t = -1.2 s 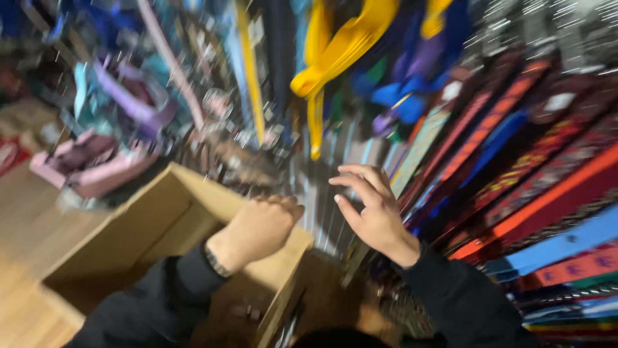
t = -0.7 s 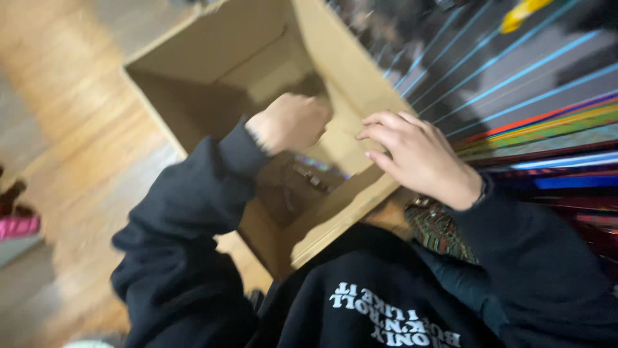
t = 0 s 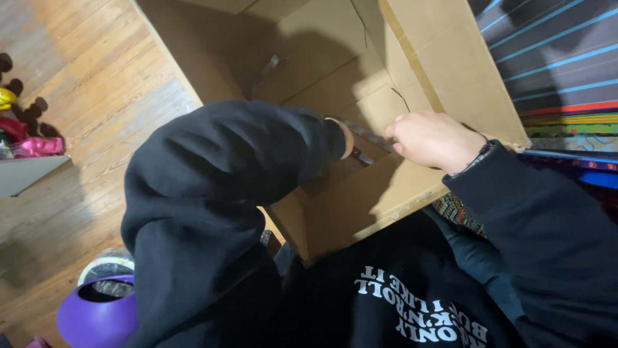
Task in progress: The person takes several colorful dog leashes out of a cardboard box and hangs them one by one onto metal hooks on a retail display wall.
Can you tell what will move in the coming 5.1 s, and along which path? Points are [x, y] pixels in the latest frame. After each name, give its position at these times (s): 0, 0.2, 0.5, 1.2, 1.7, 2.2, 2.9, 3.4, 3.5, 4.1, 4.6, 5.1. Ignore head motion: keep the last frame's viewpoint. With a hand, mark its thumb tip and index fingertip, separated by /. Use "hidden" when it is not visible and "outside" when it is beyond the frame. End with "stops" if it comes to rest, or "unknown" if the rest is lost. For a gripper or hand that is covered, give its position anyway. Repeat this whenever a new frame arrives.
multicolored patterned dog leash: [359, 135] [360, 135] [353, 130] [382, 114] [411, 100] [426, 87] [475, 72] [495, 64] [476, 66] [577, 128] hidden outside
left hand: [336, 151]/[337, 146] [343, 146]/[343, 141] [347, 131]/[347, 126] [364, 110]/[371, 121] [399, 91]/[408, 84] [363, 50]/[379, 68] [424, 62]/[426, 69] outside outside/[401, 15] [424, 108]/[445, 81] [510, 157]/[508, 143] outside
right hand: [396, 145]/[396, 145] [394, 144]/[396, 144] [389, 144]/[393, 143] [387, 146]/[408, 132] [389, 101]/[403, 84] [388, 108]/[382, 117] [397, 121]/[385, 90] [383, 136]/[381, 131] [384, 132]/[372, 130] [429, 94]/[413, 105] [540, 157]/[576, 141] outside

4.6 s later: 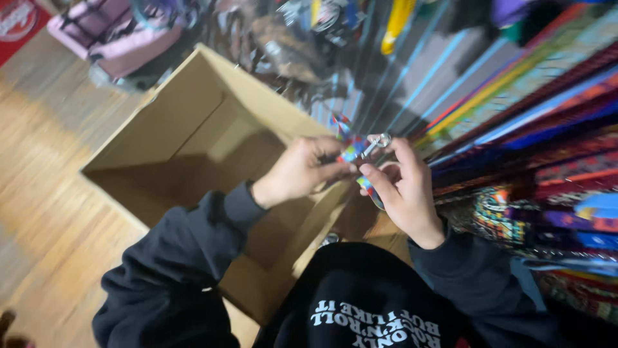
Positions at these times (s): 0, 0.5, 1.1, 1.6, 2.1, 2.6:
multicolored patterned dog leash: [357, 155] [474, 146] outside outside outside [556, 87]
left hand: [355, 169]/[352, 162] [472, 165]/[466, 155] outside outside outside outside
right hand: [359, 162]/[372, 145] [496, 147]/[501, 139] outside outside outside outside

